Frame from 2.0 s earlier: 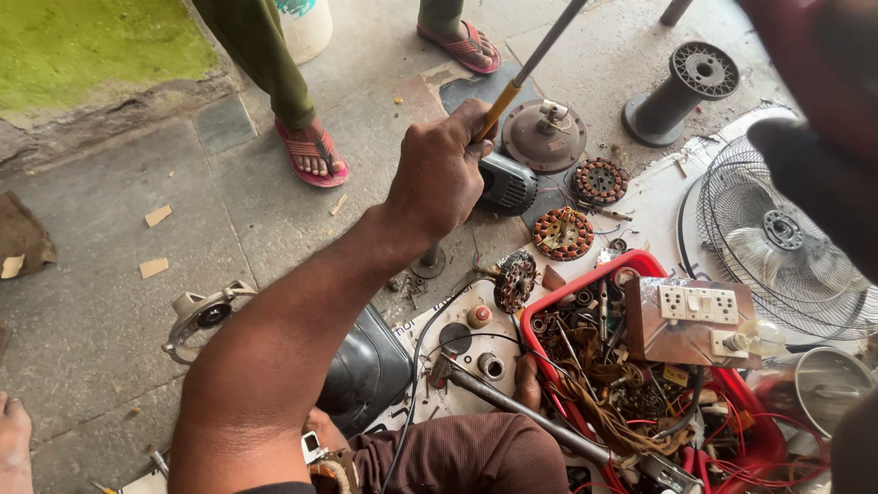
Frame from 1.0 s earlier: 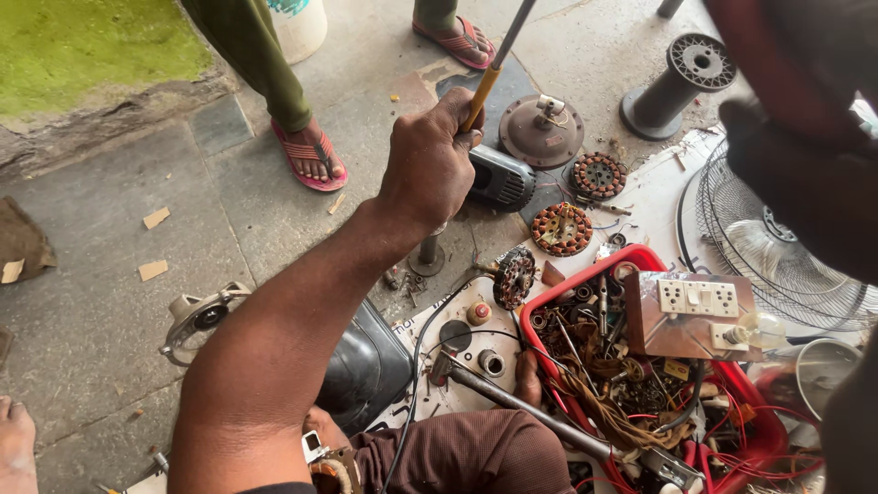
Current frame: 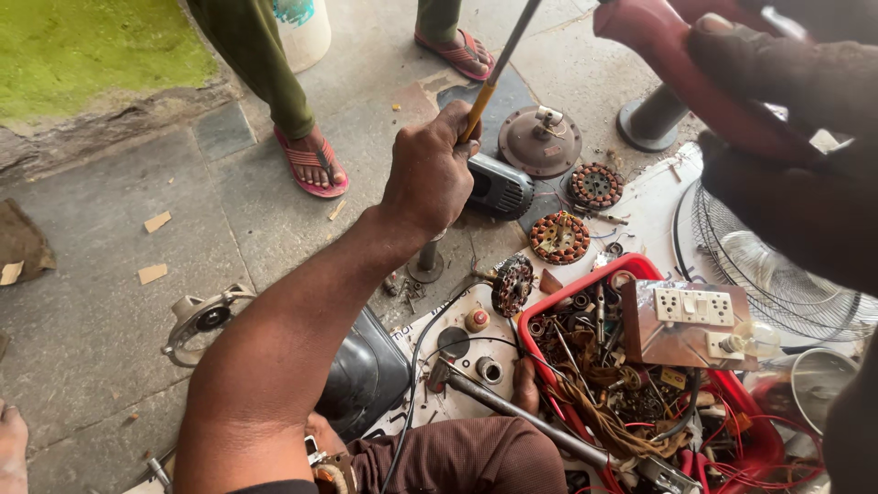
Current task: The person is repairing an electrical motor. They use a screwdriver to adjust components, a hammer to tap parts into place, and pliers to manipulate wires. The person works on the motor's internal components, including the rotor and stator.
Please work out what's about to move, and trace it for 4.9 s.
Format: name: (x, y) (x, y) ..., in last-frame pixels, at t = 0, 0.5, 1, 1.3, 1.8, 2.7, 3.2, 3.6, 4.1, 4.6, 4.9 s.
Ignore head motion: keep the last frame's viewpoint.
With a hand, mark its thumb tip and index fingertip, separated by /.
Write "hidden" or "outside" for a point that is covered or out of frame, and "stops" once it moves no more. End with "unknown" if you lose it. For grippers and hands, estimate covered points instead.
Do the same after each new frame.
yellow-handled screwdriver: (490, 85) (492, 84) (490, 87) (498, 83) (446, 100) (482, 88) (485, 90) (474, 93) (489, 96) (494, 90) (497, 92)
red-handled pliers: (693, 69) (724, 74) (753, 89) (780, 105) (677, 60) (710, 111) (740, 109) (724, 123) (784, 106) (721, 113) (756, 106)
left hand: (474, 140)/(473, 131) (469, 137)/(474, 126) (467, 138)/(473, 127) (468, 140)/(478, 125) (447, 151)/(448, 144) (470, 141)/(469, 135) (463, 143)/(466, 139) (469, 139)/(468, 135) (470, 145)/(472, 145) (466, 148)/(472, 139) (461, 152)/(471, 138)
right hand: (706, 155)/(689, 119) (709, 148)/(697, 116) (710, 148)/(703, 73) (679, 143)/(679, 115) (727, 96)/(708, 36) (670, 167)/(669, 157) (685, 168)/(677, 158) (687, 168)/(678, 92) (700, 168)/(690, 82) (691, 166)/(679, 98) (690, 162)/(680, 103)

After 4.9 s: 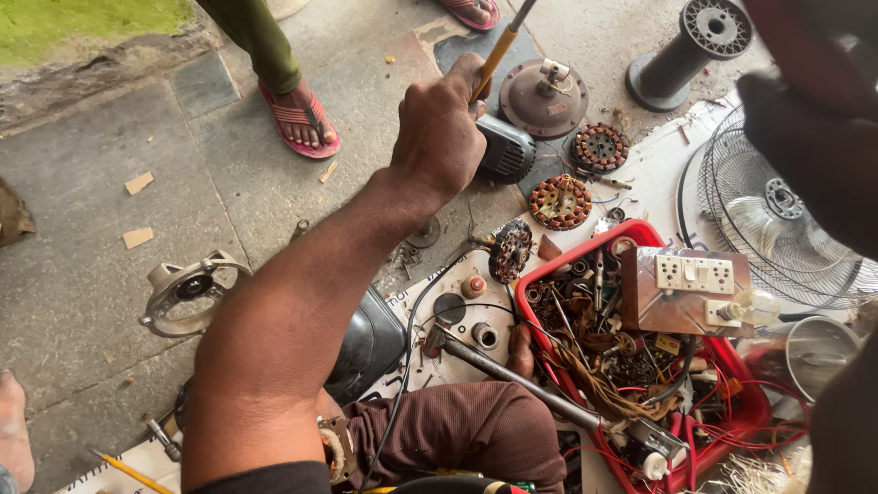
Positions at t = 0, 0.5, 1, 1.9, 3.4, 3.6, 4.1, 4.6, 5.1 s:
yellow-handled screwdriver: (509, 34) (497, 37) (483, 38) (487, 48) (484, 60) (490, 48) (478, 47) (492, 52) (425, 82)
red-handled pliers: (809, 48) (747, 47) (675, 5) (702, 11) (665, 51) (674, 61) (729, 67) (754, 78) outside
left hand: (467, 104)/(478, 88) (467, 99)/(475, 90) (459, 103)/(467, 96) (463, 114)/(466, 101) (461, 109)/(469, 96) (458, 107)/(471, 98) (465, 105)/(469, 99) (461, 112)/(474, 98) (435, 134)/(436, 128)
right hand: (725, 116)/(719, 46) (711, 106)/(698, 85) (696, 52)/outside (676, 50)/outside (679, 98)/(682, 19) (680, 100)/(662, 29) (709, 129)/(712, 144) (708, 127)/(701, 94) (618, 107)/(634, 26)

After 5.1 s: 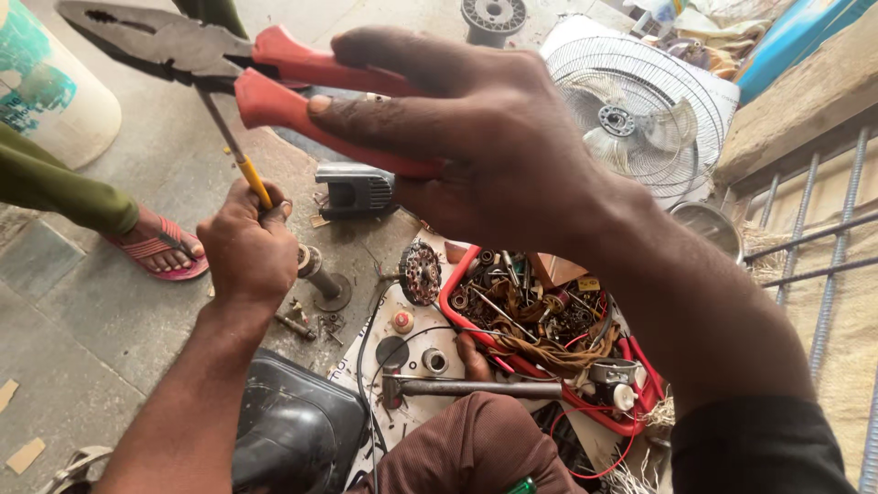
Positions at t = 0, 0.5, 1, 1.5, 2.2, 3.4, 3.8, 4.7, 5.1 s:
yellow-handled screwdriver: (243, 161) (262, 162) (269, 162) (272, 160) (276, 150) (509, 294) (585, 294) (645, 336) (645, 336)
red-handled pliers: (268, 80) (278, 94) (280, 95) (290, 89) (288, 84) (555, 302) (604, 301) (573, 310) (573, 310)
left hand: (279, 202)/(276, 197) (291, 200)/(288, 194) (294, 200)/(291, 192) (294, 197)/(292, 192) (297, 193)/(295, 188) (573, 359)/(563, 343) outside outside outside
right hand: (361, 152)/(298, 100) (376, 152)/(328, 122) (361, 159)/(313, 128) (363, 153)/(328, 124) (358, 138)/(308, 122) (564, 361)/(540, 315) (603, 348)/(612, 322) (505, 301)/(515, 294) (337, 263)/(332, 221)

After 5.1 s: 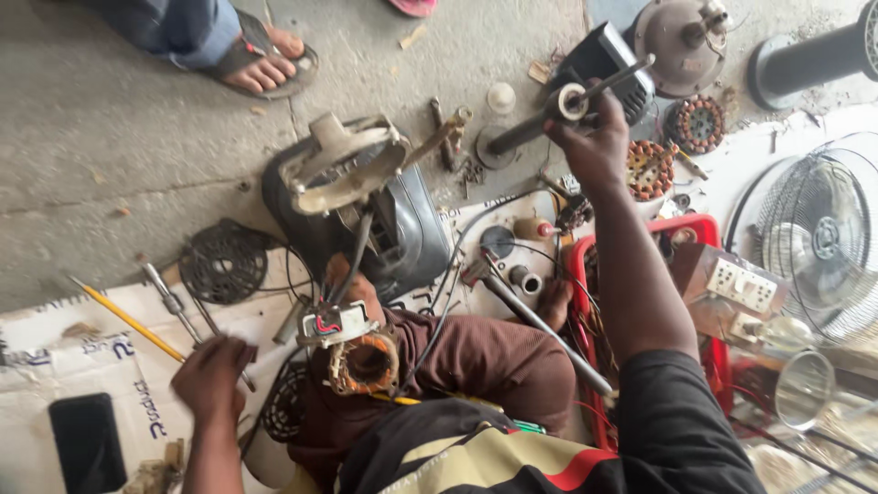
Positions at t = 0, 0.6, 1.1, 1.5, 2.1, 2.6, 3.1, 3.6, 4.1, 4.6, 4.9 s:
motor rotor with steel shaft: (573, 102) (544, 404) outside (464, 486) (458, 448) (500, 370) (449, 388) (443, 382) (418, 410) (402, 430) (377, 449)
small oil bottle with red cap: (532, 229) (532, 229) (532, 229) (532, 229) (532, 229) (532, 229) (532, 229) (532, 229) (575, 205) (574, 261) (549, 253)
left hand: (231, 341)/(227, 337) (255, 380)/(258, 347) (344, 373)/(351, 348) (366, 369)/(366, 347) (364, 361)/(360, 327) (313, 346)/(297, 323) (433, 370)/(435, 337) (410, 386)/(422, 345) (408, 404)/(386, 355) (398, 376)/(369, 325) (386, 370)/(355, 320)
right hand: (549, 128)/(586, 88) (559, 355)/(564, 295) (516, 429)/(503, 371) (511, 421)/(514, 363) (529, 358)/(496, 329) (542, 322)/(495, 317) (471, 382)/(457, 344) (569, 214)/(541, 213) (592, 208)/(567, 196) (571, 266)/(572, 236) (546, 257)/(552, 226)

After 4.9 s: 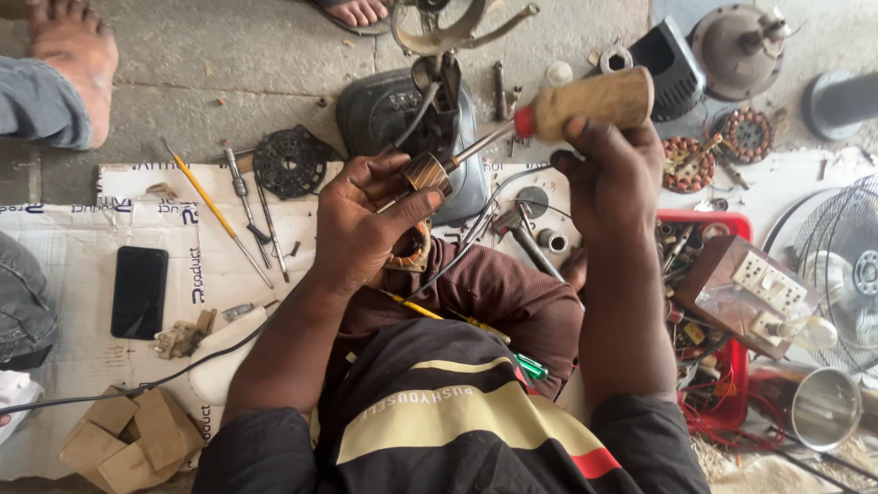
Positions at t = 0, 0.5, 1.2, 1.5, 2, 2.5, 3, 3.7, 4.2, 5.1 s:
motor rotor with steel shaft: (428, 177) (384, 188) (379, 193) (382, 192) (380, 186) (413, 191) (467, 201) (420, 225) (429, 205) (504, 239)
small oil bottle with red cap: (590, 106) (556, 21) (551, 24) (543, 26) (551, 23) (601, 138) (595, 195) (574, 194) (567, 176) (567, 176)
square stator with copper windings: (409, 248) (409, 248) (409, 248) (409, 248) (409, 248) (409, 248) (409, 248) (409, 248) (409, 248) (412, 226)
left hand: (428, 196)/(408, 160) (390, 206)/(377, 182) (384, 212)/(369, 187) (386, 212)/(369, 185) (385, 208)/(368, 183) (407, 198)/(401, 183) (455, 211)/(450, 193) (422, 257)/(413, 202) (433, 235)/(423, 191) (448, 250)/(388, 207)
right hand: (585, 124)/(594, 101) (539, 30)/(571, 25) (521, 35)/(565, 15) (516, 37)/(559, 14) (523, 33)/(568, 10) (632, 143)/(595, 127) (612, 188)/(591, 188) (590, 188)/(565, 183) (575, 196)/(564, 198) (507, 237)/(500, 224)

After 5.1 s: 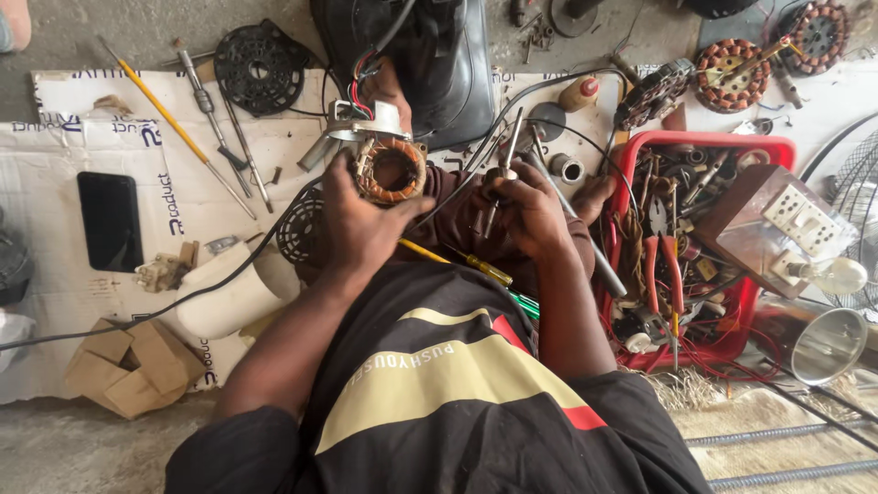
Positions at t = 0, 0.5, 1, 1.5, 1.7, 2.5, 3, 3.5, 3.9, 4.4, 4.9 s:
motor rotor with steel shaft: (501, 182) (507, 153) (498, 149) hidden hidden hidden (497, 293) (497, 293) (497, 293) hidden hidden
square stator with copper windings: (391, 170) (388, 159) (407, 182) (477, 130) (479, 112) (501, 109) (457, 113) (454, 96) (444, 92) (439, 127) (449, 130)
silver motor end cover with white block: (364, 126) (359, 126) (361, 144) (385, 233) (379, 259) (467, 300) (422, 393) (437, 332) (467, 289) hidden hidden
left hand: (431, 201)/(360, 149) (421, 185)/(379, 138) (390, 191)/(391, 148) (437, 166)/(483, 137) (435, 171)/(491, 132) (443, 214)/(455, 152) (449, 180)/(463, 113) (444, 182)/(450, 109) (444, 233)/(429, 86) (452, 262)/(424, 106) (471, 276)/(447, 121)
right hand: (504, 181)/(498, 163) (511, 127)/(505, 127) (488, 130)/(511, 114) (438, 219)/(514, 127) (448, 200)/(499, 105) (490, 215)/(560, 111) (465, 252)/(512, 110) (472, 217)/(522, 110) (566, 171)/(531, 125) (550, 132)/(467, 142) (542, 107)/(458, 126)

